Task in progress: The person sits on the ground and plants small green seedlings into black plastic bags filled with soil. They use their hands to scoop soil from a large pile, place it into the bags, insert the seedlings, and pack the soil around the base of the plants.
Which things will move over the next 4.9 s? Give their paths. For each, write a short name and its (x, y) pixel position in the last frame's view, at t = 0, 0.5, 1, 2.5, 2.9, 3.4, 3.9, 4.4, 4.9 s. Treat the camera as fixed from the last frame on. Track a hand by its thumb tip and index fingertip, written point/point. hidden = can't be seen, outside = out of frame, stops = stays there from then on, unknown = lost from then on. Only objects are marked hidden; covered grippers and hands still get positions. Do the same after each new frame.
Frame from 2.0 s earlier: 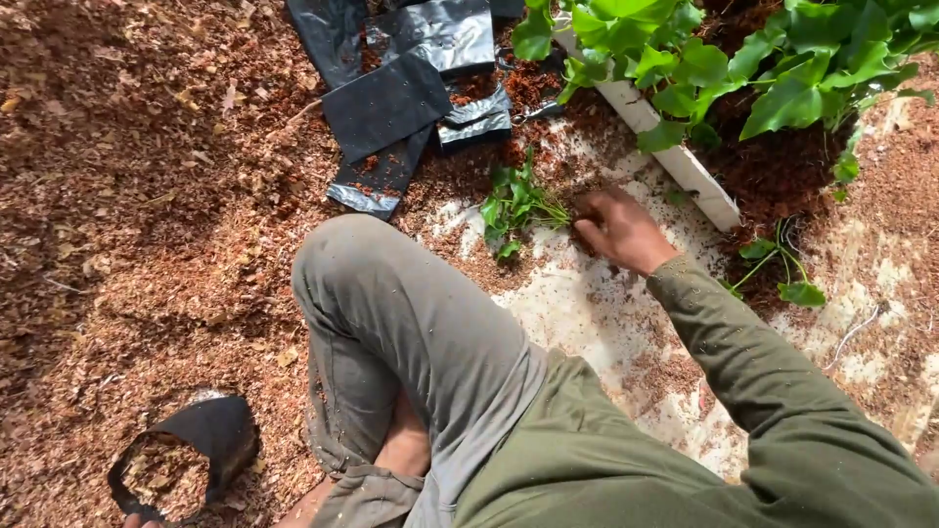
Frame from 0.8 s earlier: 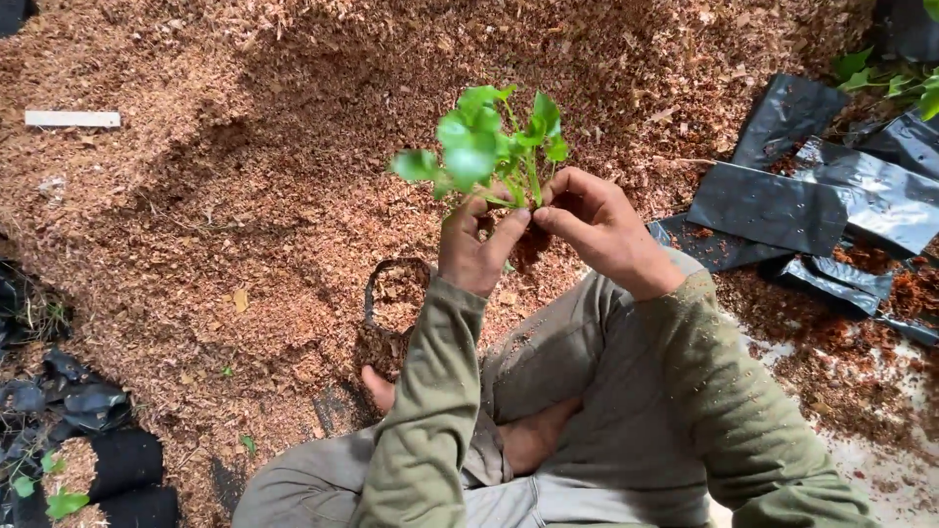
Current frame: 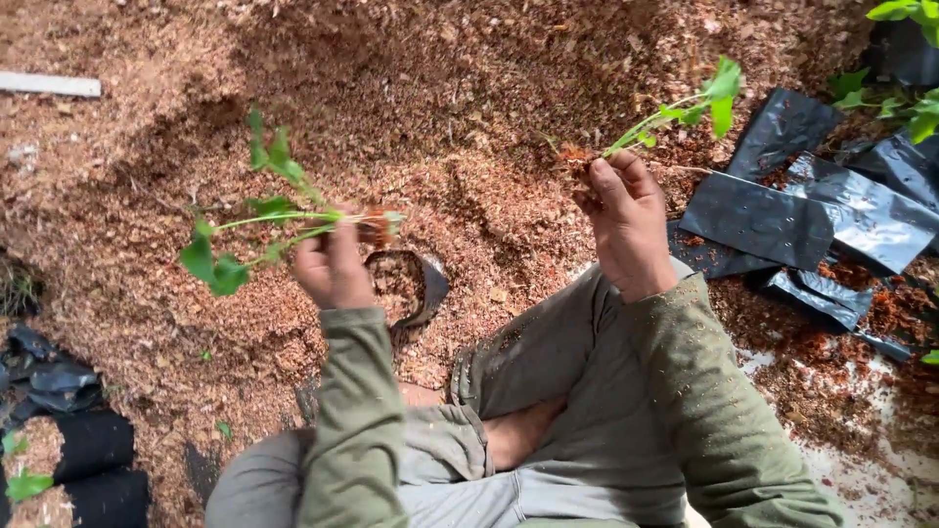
black plastic planting bag: (406, 290) (406, 290) (402, 276) (423, 273) (432, 263) (435, 260) (443, 257) (438, 256) (436, 265)
small green seedling: (668, 117) (337, 222) (347, 245) (383, 262) (413, 287) (385, 277) (390, 260) (365, 252) (372, 256)
bushy green seedling with several stems: (271, 217) (289, 284) (304, 291) stops
left hand: (354, 207)/(339, 209) (317, 337)/(313, 338) (386, 292)/(376, 277) (398, 294)/(375, 276) (413, 290)/(404, 280) (398, 282)/(381, 277) (400, 292)/(396, 281) (397, 293)/(398, 278) (397, 294)/(387, 269)
right hand: (599, 162)/(603, 161) (370, 290)/(374, 275) (394, 288)/(388, 283) (432, 316)/(409, 300) (476, 268)/(476, 194) (406, 255)/(410, 254) (388, 258)/(395, 231) (431, 262)/(436, 254) (411, 290)/(418, 258)

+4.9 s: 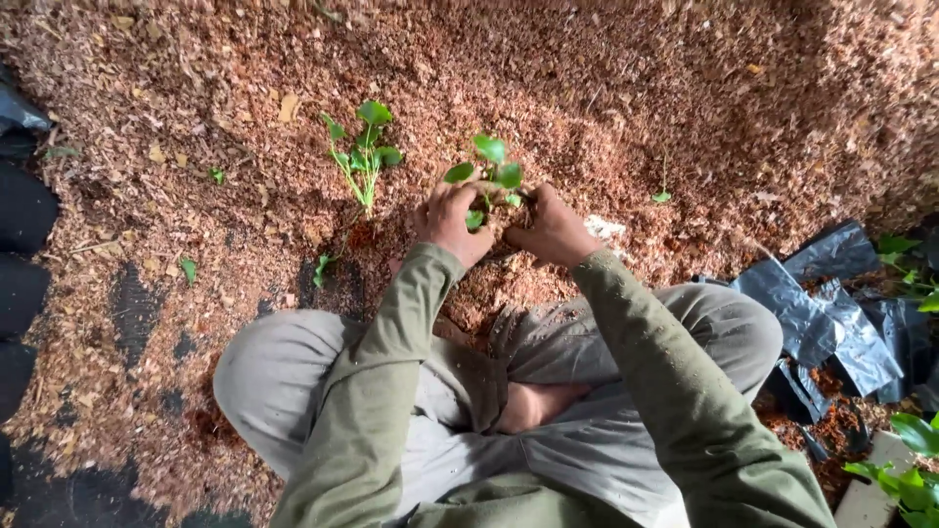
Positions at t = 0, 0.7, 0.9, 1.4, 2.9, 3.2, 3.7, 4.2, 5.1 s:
black plastic planting bag: (499, 214) (495, 220) (495, 220) (495, 220) (488, 220) (496, 227) (490, 232) (495, 213) (494, 221)
small green seedling: (489, 173) (518, 225) (519, 234) (501, 245) (497, 195) stops
left hand: (481, 225)/(487, 195) (538, 267)/(522, 209) (544, 269)/(527, 215) (539, 266)/(518, 210) (470, 230)/(452, 223) (484, 249)/(489, 239) (476, 255)/(476, 254) (473, 188)/(490, 173) (477, 187)/(477, 194)
right hand: (510, 234)/(527, 206) (543, 183)/(533, 162) (492, 184)/(468, 174) (458, 210)/(444, 199) (515, 227)/(498, 215) (544, 247)/(509, 231) (531, 245)/(505, 242) (542, 204)/(525, 210) (530, 204)/(529, 187)

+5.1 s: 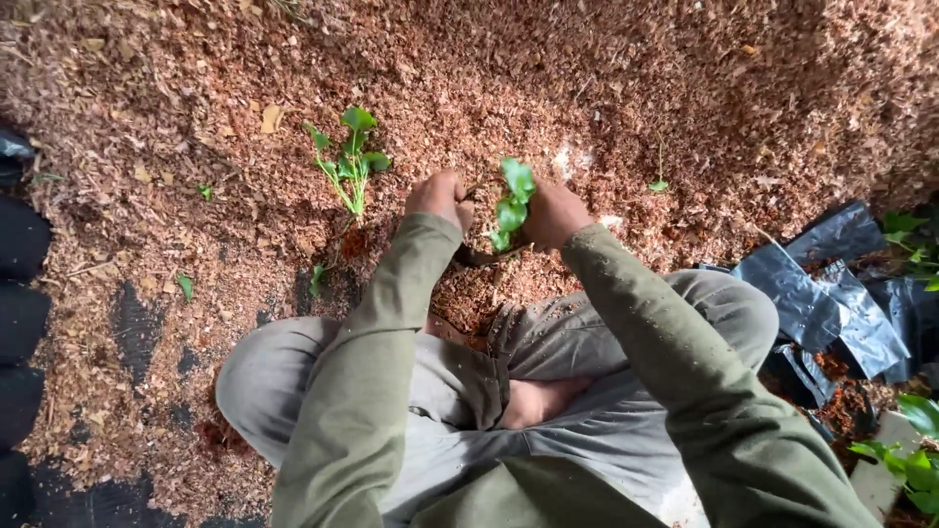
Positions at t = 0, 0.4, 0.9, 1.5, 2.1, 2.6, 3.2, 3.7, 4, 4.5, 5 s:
black plastic planting bag: (491, 227) (488, 226) (482, 226) (492, 223) (485, 213) (483, 220) (475, 221) (469, 229) (487, 216) (481, 220) (489, 218)
left hand: (469, 198)/(470, 204) (455, 225)/(444, 238) (459, 232)/(457, 252) (462, 219)/(455, 238) (465, 190)/(457, 183) (473, 190)/(474, 168) (461, 166)/(469, 164) (430, 201)/(433, 201) (447, 175)/(453, 182) (448, 197)/(440, 207) (459, 225)/(445, 184)
right hand: (526, 210)/(524, 193) (511, 297)/(466, 271) (479, 270)/(466, 254) (472, 275)/(460, 251) (546, 238)/(518, 207) (555, 221)/(521, 212) (519, 209)/(515, 213) (529, 236)/(523, 246) (521, 244)/(518, 250) (540, 209)/(543, 199) (599, 145)/(609, 111)

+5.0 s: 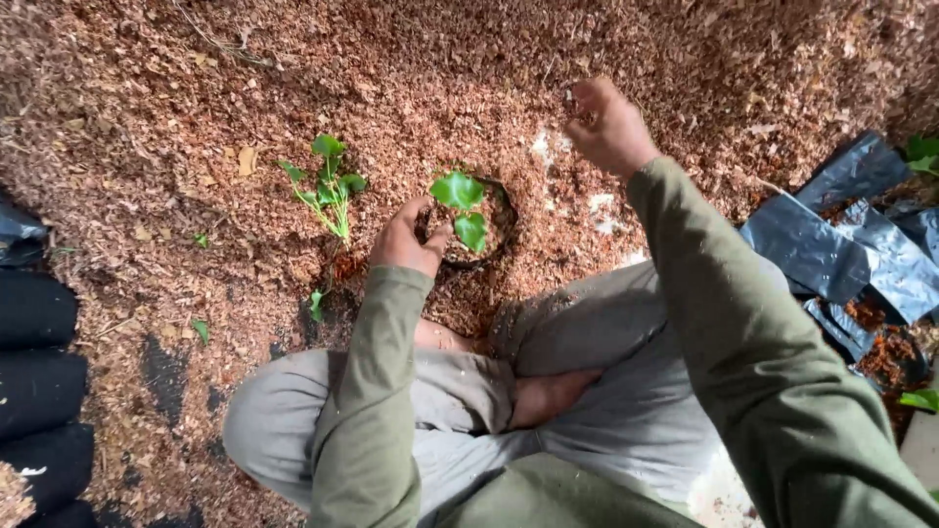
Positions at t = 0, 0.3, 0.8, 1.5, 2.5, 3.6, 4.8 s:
black plastic planting bag: (471, 223) (480, 223) (474, 226) (483, 225) (471, 239) stops
left hand: (441, 236)/(421, 198) (466, 262)/(445, 178) (461, 241)/(439, 190) (447, 227)/(445, 221) (444, 255)/(433, 243) (447, 265)/(414, 232) (409, 239)/(431, 241)
right hand: (569, 131)/(573, 95) (573, 100)/(596, 12) (526, 149)/(534, 148) (465, 145)/(452, 150) (513, 219)/(504, 203) (521, 220)/(507, 194) (479, 187)/(480, 191)

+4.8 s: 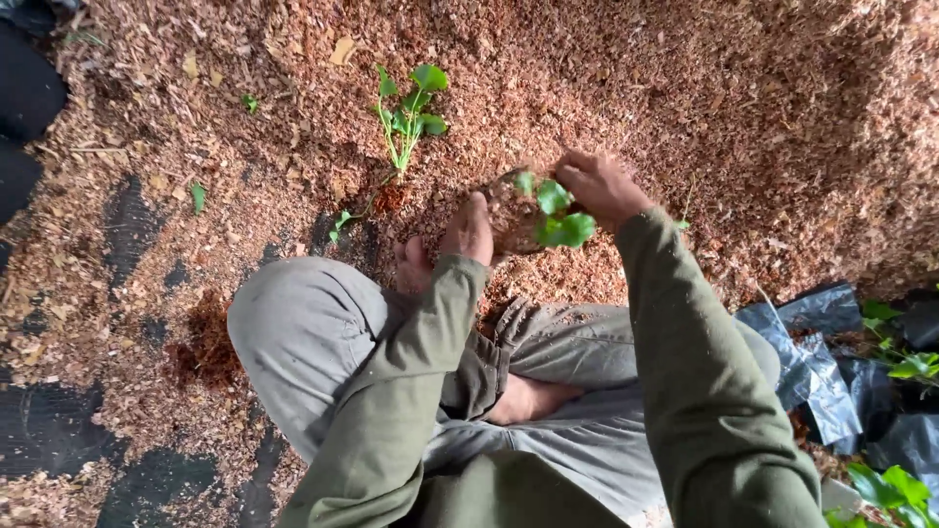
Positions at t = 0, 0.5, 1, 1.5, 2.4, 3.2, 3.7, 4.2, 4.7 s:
black plastic planting bag: (516, 214) (523, 212) (506, 206) (502, 213) (507, 215) (501, 210) (512, 213) (484, 216) (484, 216)
left hand: (476, 186)/(479, 200) (435, 197)/(467, 178) (505, 183)/(475, 160) (503, 176)/(473, 167) (510, 167)/(512, 161) (491, 227)/(445, 189) (531, 244)/(530, 241) (502, 287)/(472, 246) (483, 252)/(479, 239)
right hand: (554, 169)/(549, 173) (626, 146)/(574, 151) (554, 244)/(548, 210) (587, 183)/(586, 160) (558, 190)/(557, 177) (562, 237)/(577, 205) (537, 276)/(544, 239) (592, 202)/(592, 168) (594, 179)/(582, 148)

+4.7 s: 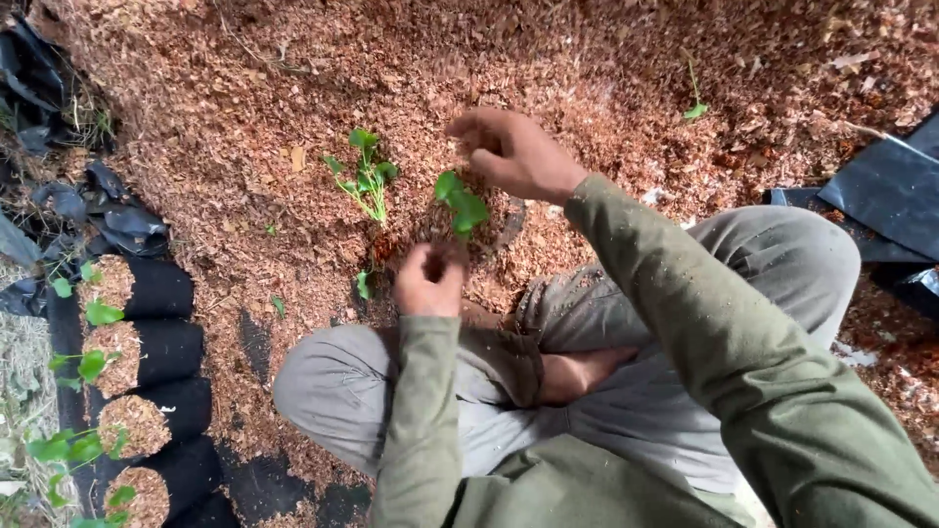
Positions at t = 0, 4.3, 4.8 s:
black plastic planting bag: (478, 217) outside hidden
small green seedling: (461, 202) outside hidden
left hand: (465, 259)/(456, 251) outside unknown
right hand: (481, 158)/(457, 140) (570, 185)/(566, 173) (690, 154)/(700, 108)

